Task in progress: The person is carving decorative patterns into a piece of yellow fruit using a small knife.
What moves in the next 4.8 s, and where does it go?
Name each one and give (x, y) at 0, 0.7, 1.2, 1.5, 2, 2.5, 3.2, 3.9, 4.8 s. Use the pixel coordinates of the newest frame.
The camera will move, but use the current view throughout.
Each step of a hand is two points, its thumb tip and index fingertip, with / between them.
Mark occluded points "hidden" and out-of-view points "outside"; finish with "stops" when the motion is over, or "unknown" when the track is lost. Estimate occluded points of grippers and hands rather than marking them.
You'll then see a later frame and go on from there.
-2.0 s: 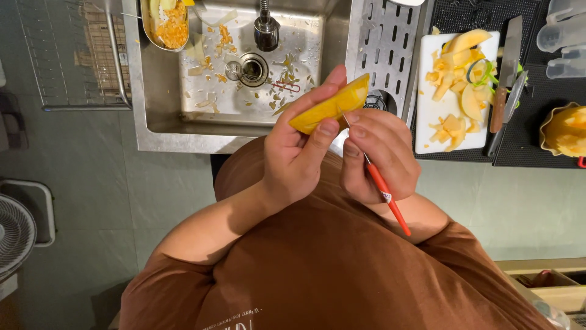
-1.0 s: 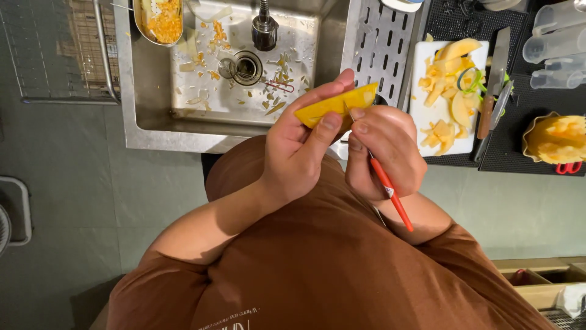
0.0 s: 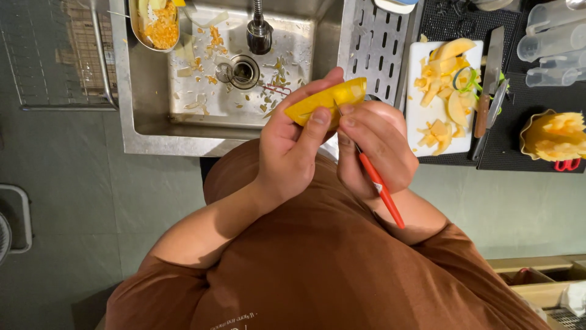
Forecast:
small red-handled carving knife: (371, 171) (367, 181) (371, 172) (370, 171) (364, 166) (369, 168) (376, 167) (382, 168) (400, 164)
left hand: (326, 115)/(331, 84) (317, 111)/(319, 81) (326, 119)/(327, 86) (325, 118)/(327, 85) (321, 114)/(324, 82) (319, 111)/(324, 85) (318, 111)/(319, 81) (319, 114)/(320, 86) (322, 114)/(321, 86)
right hand: (340, 124)/(342, 123) (338, 137)/(340, 137) (341, 129)/(343, 127) (342, 127)/(342, 125) (337, 120)/(340, 120) (341, 122)/(344, 123) (342, 115)/(343, 116) (344, 124)/(345, 119) (360, 128)/(354, 119)

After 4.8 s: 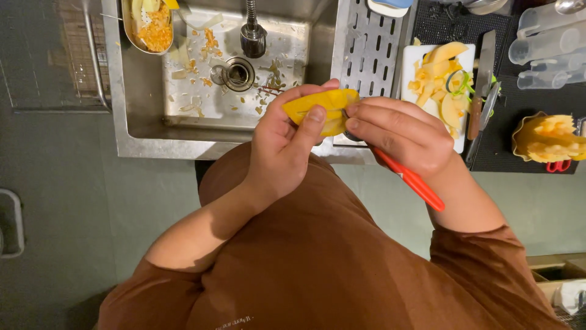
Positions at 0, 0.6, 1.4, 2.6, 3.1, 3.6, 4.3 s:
small red-handled carving knife: (396, 166) (394, 174) (408, 173) (429, 173) (412, 168) (413, 164) (411, 157)
left hand: (319, 117)/(318, 90) (321, 116)/(322, 90) (329, 119)/(331, 90) (321, 122)/(321, 92) (318, 129)/(316, 97) (316, 124)/(313, 94) (311, 114)/(310, 89)
right hand: (357, 131)/(350, 122) (358, 135)/(350, 124) (368, 137)/(361, 128) (381, 142)/(385, 133) (368, 138)/(372, 129) (361, 130)/(365, 131) (358, 126)/(359, 122)

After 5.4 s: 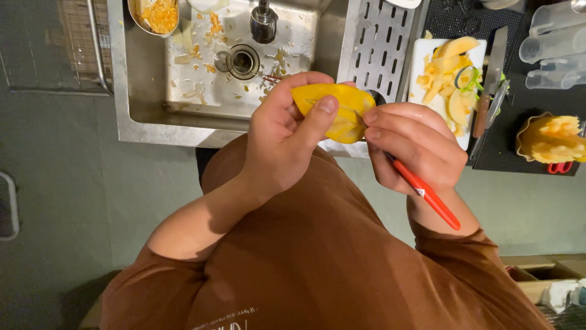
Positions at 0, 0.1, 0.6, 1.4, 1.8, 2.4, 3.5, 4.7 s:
small red-handled carving knife: (409, 177) (406, 179) (403, 183) (396, 187) (411, 183) (406, 182) (448, 182) (427, 156)
left hand: (328, 110)/(329, 81) (329, 109)/(330, 81) (332, 115)/(331, 87) (329, 118)/(329, 93) (324, 112)/(326, 89) (329, 117)/(329, 88) (325, 117)/(322, 87) (331, 123)/(325, 92)
right hand: (368, 127)/(373, 134) (367, 126)/(369, 135) (366, 138)/(362, 130) (365, 151)/(364, 148) (366, 145)/(374, 143) (364, 133)/(367, 142) (395, 140)/(402, 147) (372, 120)/(375, 117)

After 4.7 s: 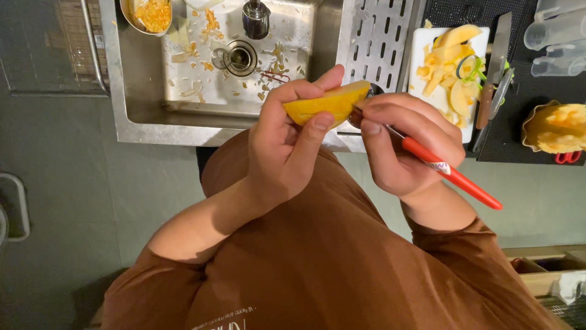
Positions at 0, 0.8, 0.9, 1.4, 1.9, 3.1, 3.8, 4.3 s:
yellow leaf-shaped fruit piece: (327, 105) (326, 107) (326, 107) (329, 112) (329, 114) (328, 118) (328, 109) (321, 108)
small red-handled carving knife: (425, 154) (438, 129) (437, 126) (440, 150) (444, 143) (437, 86) (391, 177) (369, 181)
left hand: (327, 123)/(320, 91) (325, 122)/(319, 92) (326, 122)/(319, 92) (328, 124)/(320, 91) (327, 125)/(325, 90) (330, 126)/(330, 97) (325, 123)/(316, 95) (320, 119)/(306, 93)
right hand: (369, 119)/(371, 115) (386, 122)/(384, 117) (388, 122)/(387, 113) (380, 121)/(384, 124) (378, 118)/(383, 118) (384, 106)/(384, 97) (355, 130)/(362, 131) (343, 127)/(343, 129)

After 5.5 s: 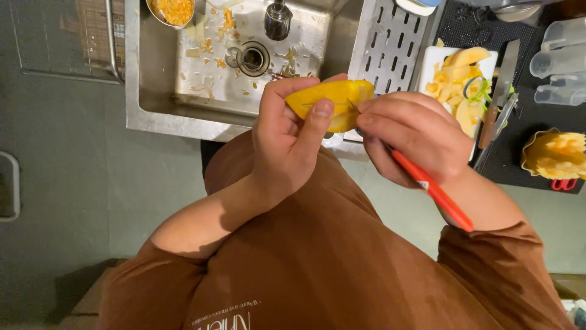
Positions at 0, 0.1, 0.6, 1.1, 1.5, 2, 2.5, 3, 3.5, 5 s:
yellow leaf-shaped fruit piece: (331, 104) (333, 104) (341, 112) (340, 114) (341, 116) (339, 113) (334, 110) (311, 96) (317, 110) (318, 111)
small red-handled carving knife: (412, 170) (403, 178) (434, 153) (471, 130) (456, 85) (464, 115) (443, 143) (438, 96) (428, 134) (420, 141)
left hand: (328, 110)/(314, 86) (330, 112)/(315, 87) (334, 117)/(326, 89) (340, 124)/(328, 95) (339, 123)/(331, 93) (326, 114)/(322, 78) (323, 109)/(314, 81) (311, 87)/(312, 72) (306, 85)/(322, 105) (320, 91)/(332, 112)
right hand: (366, 121)/(362, 118) (366, 125)/(364, 123) (395, 94)/(390, 98) (387, 113)/(387, 116) (407, 124)/(399, 117) (385, 103)/(387, 103) (382, 103)/(381, 105) (387, 85)/(388, 77) (361, 128)/(367, 122) (355, 127)/(357, 123)

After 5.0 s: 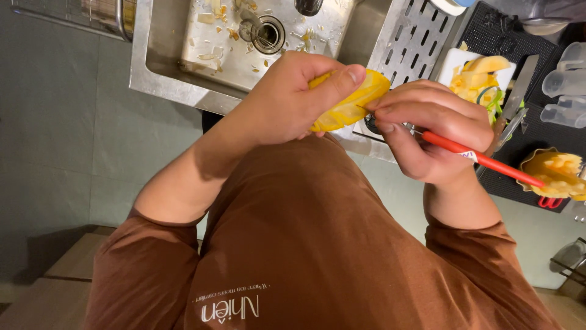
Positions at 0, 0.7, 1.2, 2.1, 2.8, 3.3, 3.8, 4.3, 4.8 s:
yellow leaf-shaped fruit piece: (346, 99) (355, 97) (361, 96) (371, 98) (372, 108) (373, 108) (372, 111) stops
small red-handled carving knife: (451, 145) (453, 157) (448, 163) (449, 166) (507, 148) (501, 145) (498, 150) stops
left hand: (354, 77)/(359, 102) (361, 75)/(370, 92) (360, 70)/(368, 94) (361, 65)/(365, 104) (378, 88)/(384, 98) (374, 65)/(356, 119) (368, 67)/(356, 118) (376, 81)/(358, 124) (378, 84)/(359, 124)
right hand: (380, 121)/(386, 117) (388, 122)/(394, 120) (391, 119)/(395, 121) (396, 124)/(402, 124) (416, 130)/(428, 129) (406, 126)/(421, 130) (406, 131)/(419, 135) stops

